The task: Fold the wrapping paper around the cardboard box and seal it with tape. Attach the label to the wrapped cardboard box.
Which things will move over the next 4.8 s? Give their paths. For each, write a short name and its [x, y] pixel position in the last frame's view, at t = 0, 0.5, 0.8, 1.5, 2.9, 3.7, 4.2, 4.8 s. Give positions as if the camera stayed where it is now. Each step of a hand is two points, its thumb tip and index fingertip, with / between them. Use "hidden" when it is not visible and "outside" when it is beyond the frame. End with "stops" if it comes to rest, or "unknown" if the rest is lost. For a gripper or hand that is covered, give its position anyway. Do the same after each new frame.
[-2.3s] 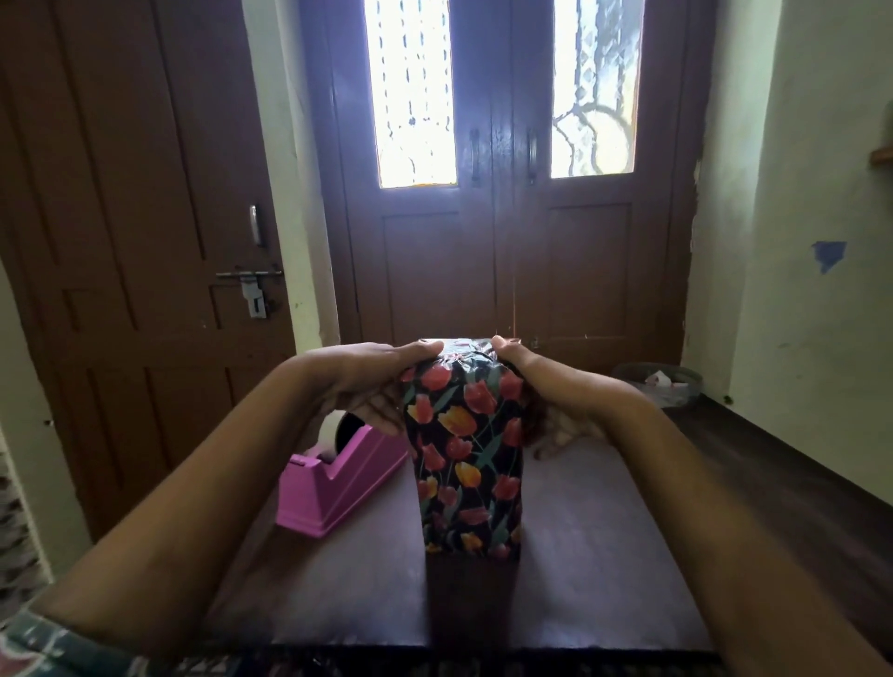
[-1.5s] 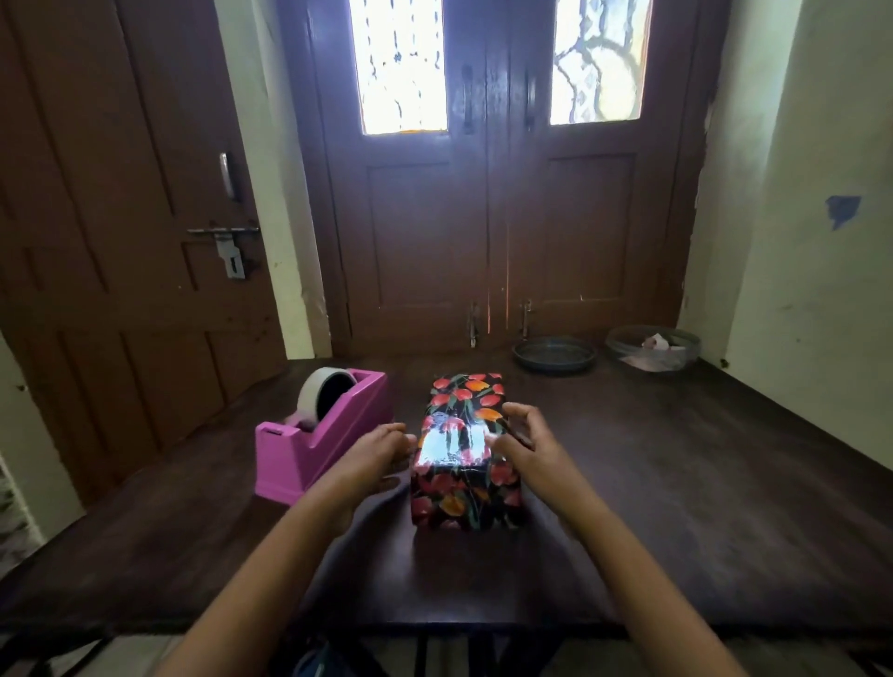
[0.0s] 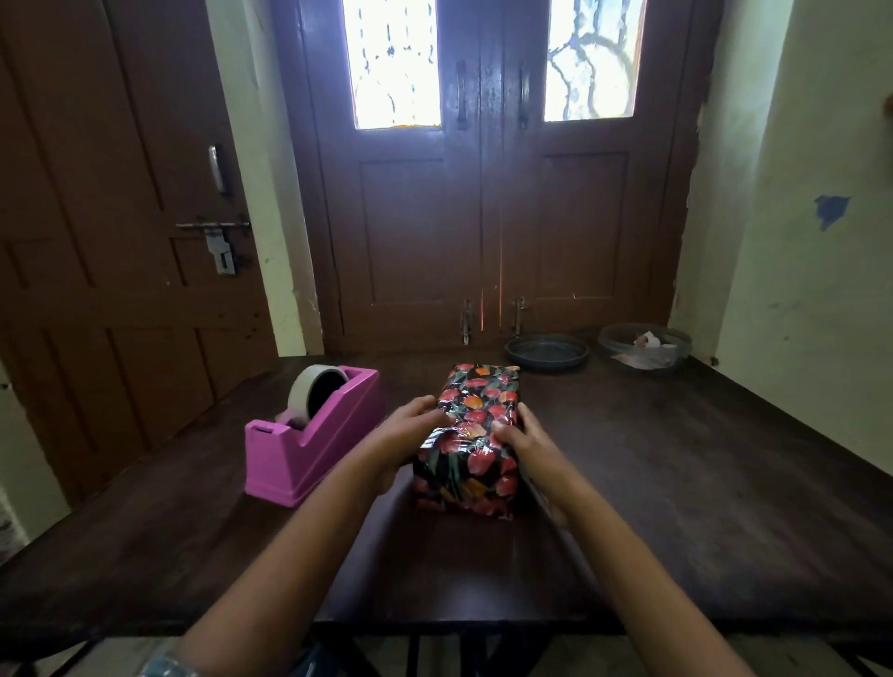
clear round plastic container: [643, 346] [643, 346] [643, 346] [660, 341] [675, 385] [667, 388] stops
red-bordered white gift label: hidden hidden hidden hidden [669, 377] [575, 408] [561, 448] [575, 453]
left hand: [459, 416]/[437, 394] [442, 426]/[425, 409] [476, 378]/[467, 373] [638, 357]/[637, 336] [648, 358]/[668, 361] [557, 423]/[562, 433] [544, 473]/[540, 464] [549, 435]/[548, 418]
right hand: [485, 417]/[498, 402] [485, 424]/[494, 408] [567, 384]/[565, 380] [676, 404]/[693, 380] [675, 418]/[689, 373] [588, 446]/[591, 399] [575, 427]/[564, 438] [580, 422]/[572, 429]

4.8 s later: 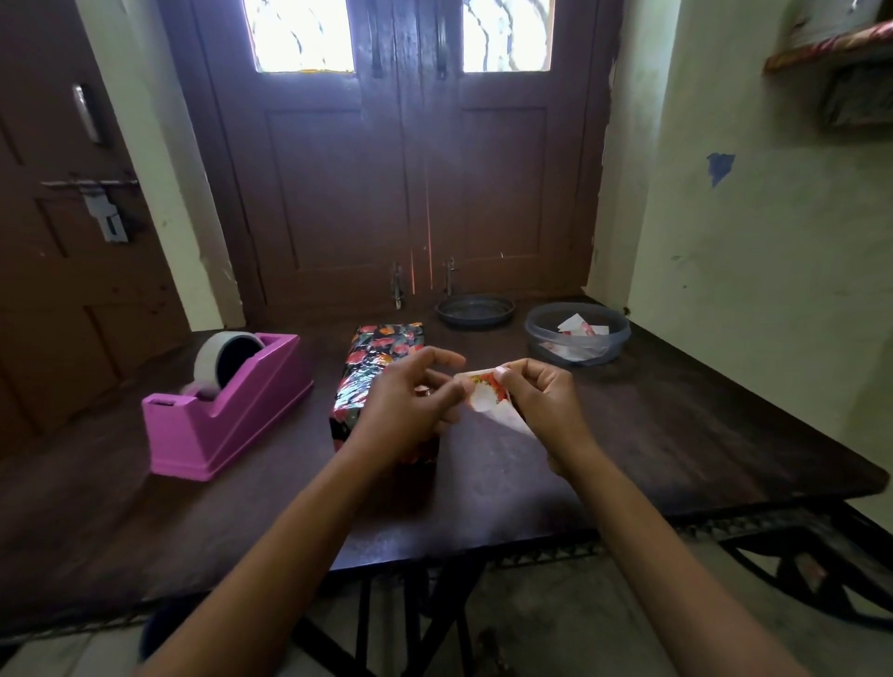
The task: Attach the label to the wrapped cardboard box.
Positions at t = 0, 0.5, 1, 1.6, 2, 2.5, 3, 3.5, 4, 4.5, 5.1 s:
red-bordered white gift label: [491, 396] [490, 412] [476, 363] [477, 368] [485, 382] [484, 373] [503, 365] [598, 344] [577, 372] [531, 350] [410, 322]
white label backing paper: hidden hidden hidden hidden hidden hidden [482, 370] [496, 379] [532, 433] [524, 437] [524, 437]
left hand: [466, 381]/[465, 366] [455, 380]/[463, 385] [449, 359]/[457, 361] [450, 357]/[466, 355] [483, 358]/[480, 354] [468, 350]/[474, 353] [465, 352]/[471, 359] [459, 347]/[455, 346] [488, 413]/[505, 423] [532, 380]/[529, 350] [384, 313]/[388, 299]
right hand: [496, 367]/[489, 374] [475, 381]/[474, 368] [455, 366]/[453, 356] [475, 351]/[469, 345] [483, 357]/[471, 350] [480, 351]/[484, 339] [498, 350]/[496, 358] [609, 327]/[608, 341] [588, 353]/[592, 373] [538, 334]/[532, 344] [428, 305]/[446, 316]

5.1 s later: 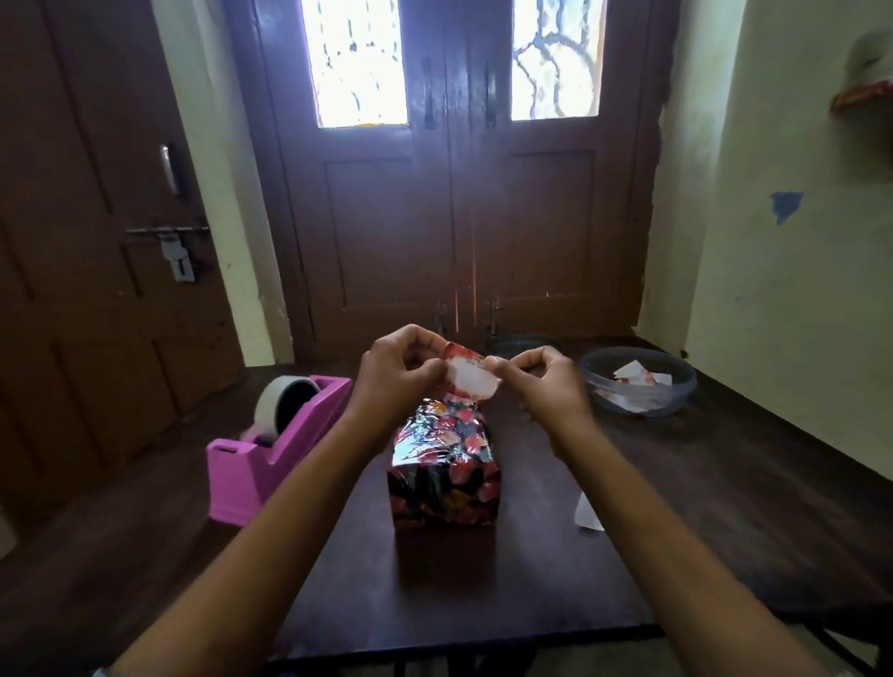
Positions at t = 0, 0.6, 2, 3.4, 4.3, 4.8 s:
red-bordered white gift label: [470, 374] [435, 362] [439, 381] [435, 382] [444, 383] [444, 383]
left hand: [445, 365]/[449, 351] [411, 353]/[404, 353] [419, 377]/[413, 373] [418, 390]/[412, 383] [428, 369]/[414, 385] [419, 376]/[412, 385]
right hand: [489, 357]/[506, 368] [463, 366]/[462, 356] [462, 374]/[458, 372] [445, 373]/[482, 374] [452, 368]/[476, 382] [468, 365]/[478, 378]

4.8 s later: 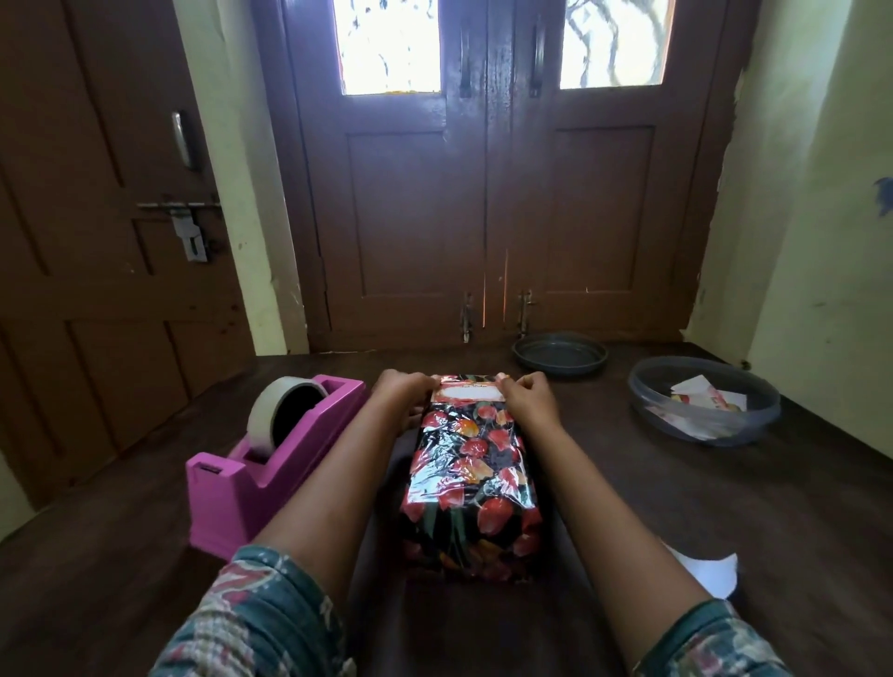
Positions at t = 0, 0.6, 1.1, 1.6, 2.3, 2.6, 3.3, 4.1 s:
box wrapped in floral paper: [470, 477] [470, 477] [465, 435] stops
dark round plastic lid: [560, 355] [560, 355] [560, 355] [599, 351] [581, 361] [635, 290] [699, 368] [703, 379]
left hand: [442, 382]/[434, 393] [443, 397]/[440, 390] [431, 380]/[448, 381] [595, 369]/[593, 362] [573, 353]/[575, 358] [627, 270]/[615, 265] [643, 357]/[614, 374] [657, 385]/[649, 384]
right hand: [500, 372]/[511, 387] [505, 391]/[501, 393] [577, 392]/[565, 405] [734, 416]/[732, 385] [737, 417]/[732, 389] [734, 421]/[733, 387] [767, 360]/[773, 380] [742, 389]/[745, 394]

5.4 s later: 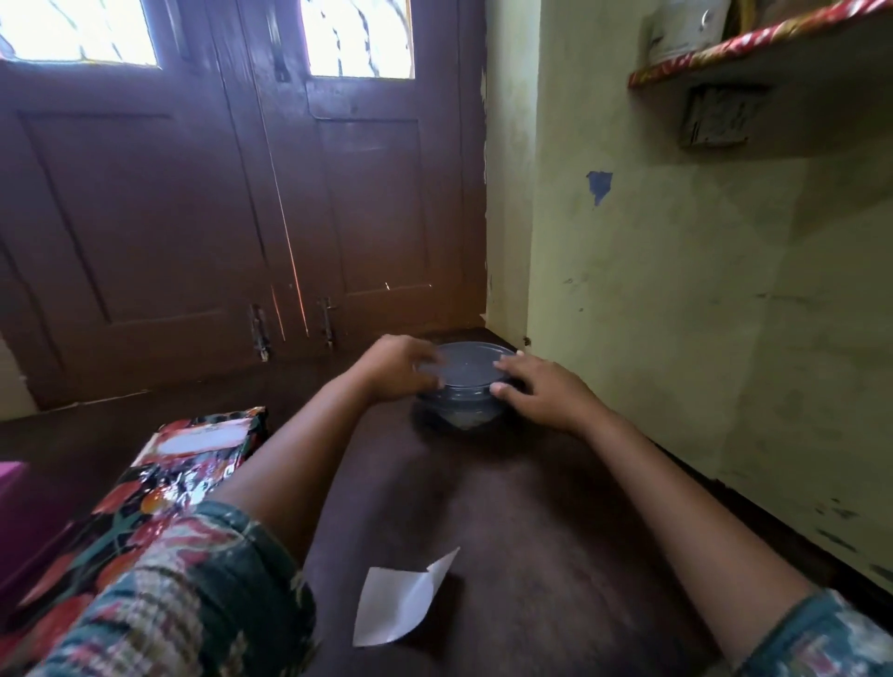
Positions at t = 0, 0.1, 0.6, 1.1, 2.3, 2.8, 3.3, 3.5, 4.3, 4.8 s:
pink tape dispenser: [21, 523] [21, 523] [21, 523] [21, 523] [21, 523] [25, 534] outside outside outside outside
clear round plastic container: [467, 399] [469, 401] [463, 374] [462, 353] [464, 344] stops
dark round plastic lid: [467, 366] [469, 366] [463, 343] [461, 329] stops
left hand: [438, 374]/[439, 356] [444, 397]/[449, 381] [428, 374]/[446, 350] [432, 360]/[444, 334] outside outside outside outside outside outside
right hand: [492, 378]/[493, 353] [489, 396]/[488, 365] [483, 363]/[481, 338] [477, 346]/[479, 322] outside outside outside outside outside outside

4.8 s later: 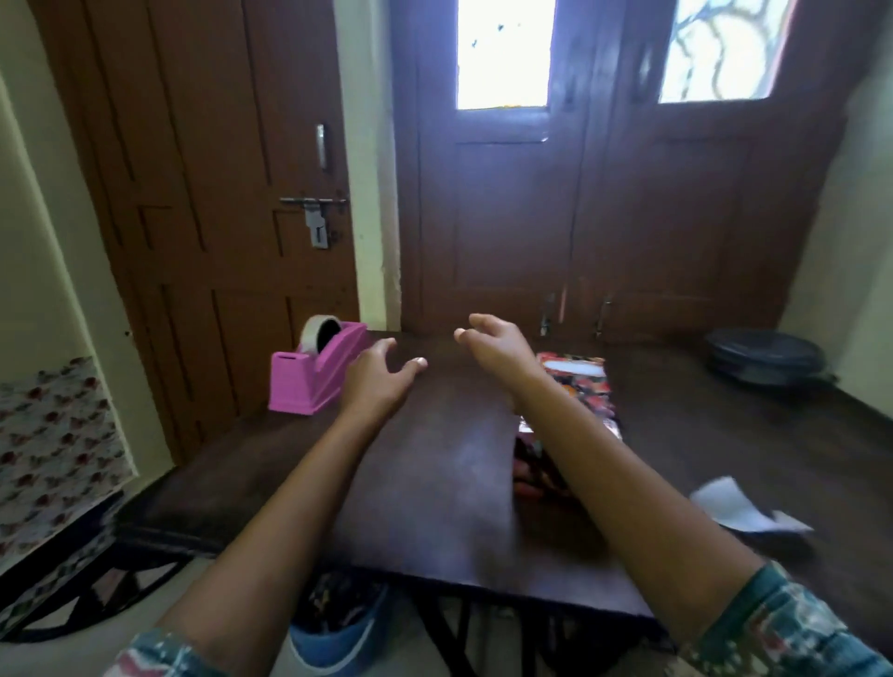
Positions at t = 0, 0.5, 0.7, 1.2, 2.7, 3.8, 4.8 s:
box wrapped in floral paper: [572, 412] [560, 429] [559, 415] [551, 358] [562, 242] stops
white label backing paper: [739, 508] [739, 508] [739, 508] [739, 508] [739, 508] [597, 346] [406, 316]
left hand: [426, 356]/[395, 335] [552, 407]/[520, 392] [550, 395]/[519, 377] [542, 343]/[521, 339] [605, 381]/[599, 373] [588, 332]/[598, 330] [395, 314]/[402, 311]
right hand: [457, 333]/[471, 318] [589, 418]/[586, 414] [587, 403]/[580, 396] [566, 349]/[569, 346] [685, 399]/[682, 397] [655, 344]/[657, 339] [464, 303]/[457, 294]

